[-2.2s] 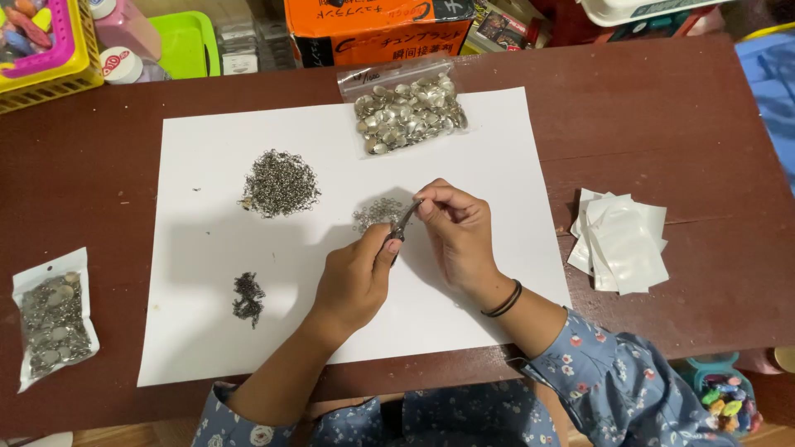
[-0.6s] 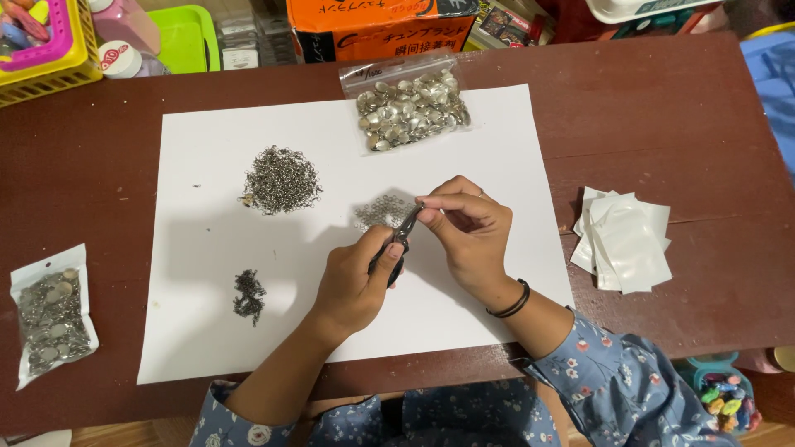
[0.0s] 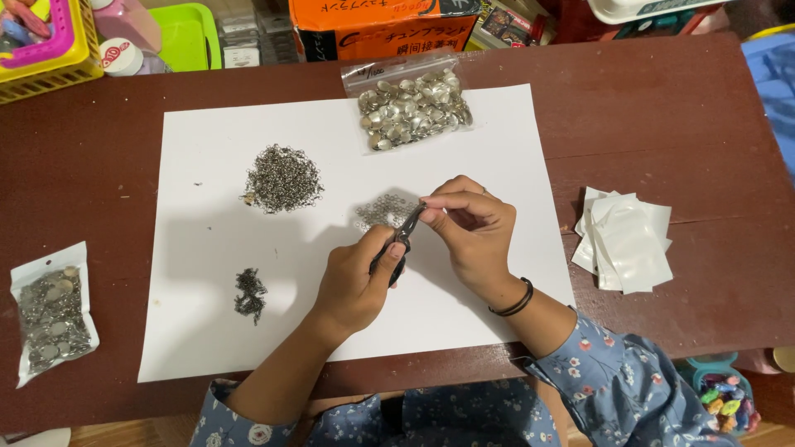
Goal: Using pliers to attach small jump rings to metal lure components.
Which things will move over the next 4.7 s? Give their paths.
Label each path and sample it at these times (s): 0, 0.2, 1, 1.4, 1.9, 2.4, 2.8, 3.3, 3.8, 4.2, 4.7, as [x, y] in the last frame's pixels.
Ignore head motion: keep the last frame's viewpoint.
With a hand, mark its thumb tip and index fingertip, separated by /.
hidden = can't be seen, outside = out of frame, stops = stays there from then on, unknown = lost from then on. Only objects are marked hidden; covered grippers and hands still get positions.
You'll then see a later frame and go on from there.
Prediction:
left hand: [398, 243]/[404, 257] [397, 243]/[405, 255] [399, 239]/[403, 251] [397, 239]/[402, 246] [401, 241]/[407, 233] [400, 240]/[406, 238] [398, 240]/[405, 250] [397, 239]/[403, 251] [392, 237]/[400, 254] [393, 237]/[401, 257] [399, 240]/[405, 262]
right hand: [419, 210]/[425, 199] [419, 211]/[421, 196] [419, 208]/[422, 199] [418, 205]/[418, 200] [428, 196]/[426, 190] [423, 200]/[421, 193] [422, 202]/[419, 195] [420, 202]/[418, 195] [426, 196]/[429, 187] [425, 201]/[434, 181] [430, 199]/[441, 164]

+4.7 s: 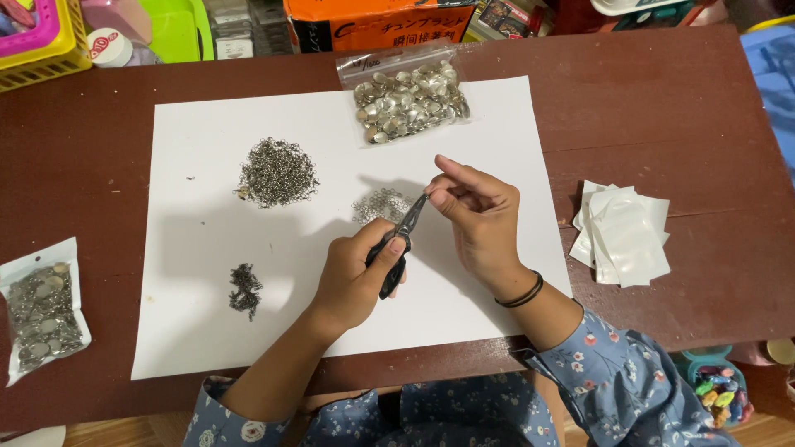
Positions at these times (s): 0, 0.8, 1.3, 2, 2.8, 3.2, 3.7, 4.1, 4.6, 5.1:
black-handled needle-nose pliers: [400, 232] [401, 228] [397, 230] [396, 232] [390, 225] [383, 218] [376, 228] [304, 200] [241, 158] [212, 259]
left hand: [398, 236]/[405, 259] [393, 236]/[396, 236] [391, 244]/[389, 238] [392, 235]/[389, 257] [382, 230]/[380, 245] [383, 225]/[381, 222] [379, 238]/[368, 220] [313, 221]/[296, 220] [252, 181]/[243, 182] [222, 285]/[217, 285]
right hand: [430, 194]/[442, 158] [431, 195]/[442, 143] [430, 197]/[439, 140] [429, 195]/[441, 135] [428, 196]/[447, 136] [425, 197]/[446, 135] [390, 228]/[390, 160] [315, 205]/[306, 128] [259, 172]/[233, 109] [265, 293]/[252, 261]

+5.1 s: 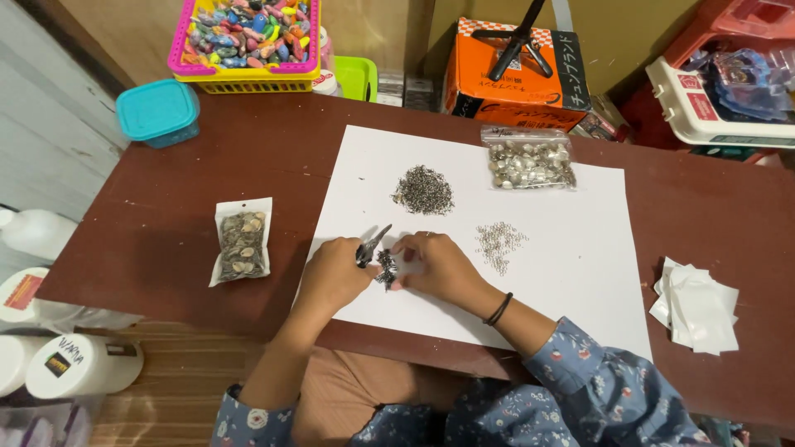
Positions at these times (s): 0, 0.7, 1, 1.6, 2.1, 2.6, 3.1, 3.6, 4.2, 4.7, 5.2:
black-handled needle-nose pliers: [369, 247] [380, 245] [376, 247] [426, 242] [489, 238] [502, 237] [503, 239] [513, 224] [529, 225] [539, 240] [543, 241]
small dark metal lure component: hidden hidden [393, 249] [475, 244] hidden hidden hidden [522, 235] [541, 230] [564, 221] [563, 223]
tiny silver jump ring: hidden hidden hidden hidden hidden hidden hidden hidden [540, 228] [563, 220] [561, 222]
left hand: [372, 269]/[363, 269] [379, 266]/[368, 261] [375, 264]/[365, 265] [428, 259]/[418, 260] [484, 258]/[473, 252] [501, 253]/[484, 246] [502, 255]/[486, 251] [522, 237]/[507, 250] [537, 229]/[532, 241] [541, 243]/[539, 243] [546, 248]/[544, 240]
right hand: [402, 284]/[397, 257] [397, 262]/[390, 255] [399, 257]/[394, 247] [473, 242]/[475, 244] [540, 254]/[530, 252] [526, 250]/[519, 248] [527, 249]/[517, 246] [517, 243]/[517, 235] [534, 230]/[535, 230] [562, 220]/[566, 220] [561, 224]/[562, 223]

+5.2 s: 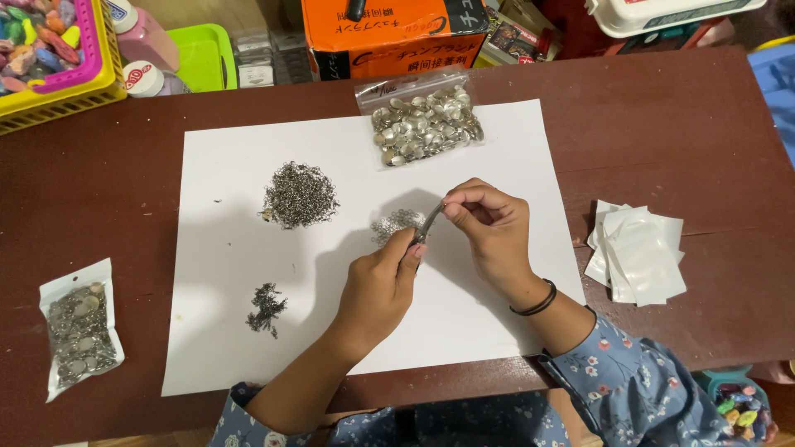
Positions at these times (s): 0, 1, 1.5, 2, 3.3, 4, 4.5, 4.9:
left hand: [421, 247]/[424, 231] [410, 246]/[422, 262] [412, 248]/[424, 262] [414, 249]/[427, 264] [404, 256]/[403, 240] [409, 250]/[406, 269] [403, 251]/[399, 250] [394, 249]/[395, 235]
right hand: [442, 204]/[444, 203] [443, 206]/[442, 198] [444, 210]/[449, 198] [445, 208]/[450, 194] [444, 209]/[444, 174] [442, 212]/[445, 168] [442, 210]/[447, 172] [444, 208]/[449, 178]

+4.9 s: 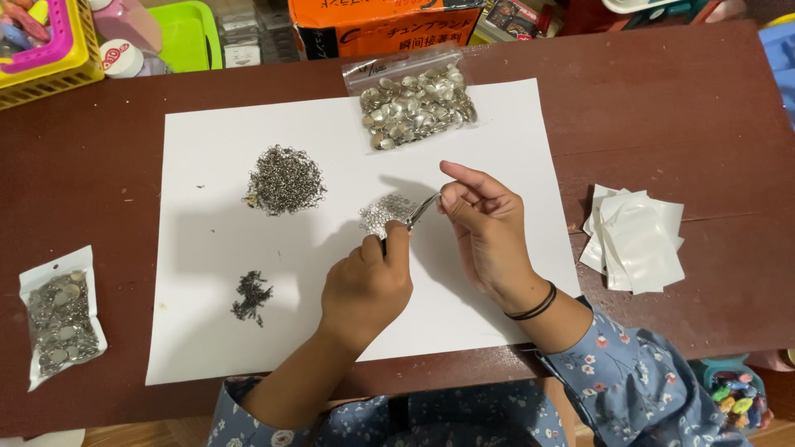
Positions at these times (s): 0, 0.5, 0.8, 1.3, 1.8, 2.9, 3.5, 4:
black-handled needle-nose pliers: [409, 223] [408, 231] [408, 235] [411, 242] [407, 245] [411, 234] stops
left hand: [388, 238]/[389, 223] [409, 235]/[408, 256] [406, 238]/[414, 264] [406, 241]/[412, 263] [403, 241]/[403, 268] [409, 239]/[410, 260] [403, 244]/[402, 242] [402, 243]/[400, 236]
right hand: [441, 195]/[446, 163] [437, 190]/[441, 166] [440, 189]/[436, 179] [434, 200]/[435, 192] [438, 194]/[441, 201] [443, 194]/[444, 169] [448, 191]/[441, 172] [442, 190]/[435, 200]

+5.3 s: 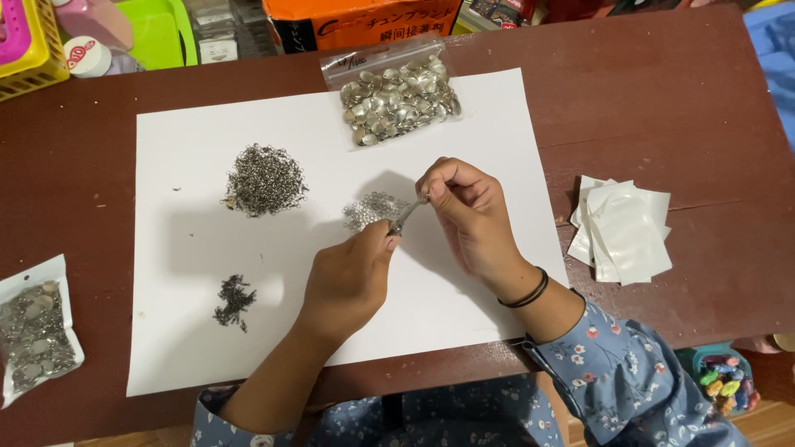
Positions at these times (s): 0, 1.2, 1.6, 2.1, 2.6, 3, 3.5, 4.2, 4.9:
black-handled needle-nose pliers: [396, 225] [390, 228] [391, 227] [394, 230] [397, 232] [396, 231] [394, 231] [373, 217] [351, 203]
small dark metal lure component: [426, 196] [424, 201] [426, 197] [425, 203] [427, 203] [424, 203] [422, 202] [417, 189] [399, 205]
left hand: [397, 239]/[387, 247] [379, 237]/[378, 222] [385, 241]/[383, 237] [391, 242]/[387, 248] [390, 247]/[389, 253] [391, 244]/[384, 252] [386, 241]/[385, 253] [375, 227]/[372, 231] [353, 205]/[359, 222]
right hand: [430, 180]/[428, 196] [424, 189]/[425, 206] [427, 185]/[428, 202] [422, 189]/[423, 203] [425, 190]/[426, 206] [425, 189]/[426, 203] [421, 190]/[424, 205] [422, 181]/[422, 187] [396, 206]/[402, 209]

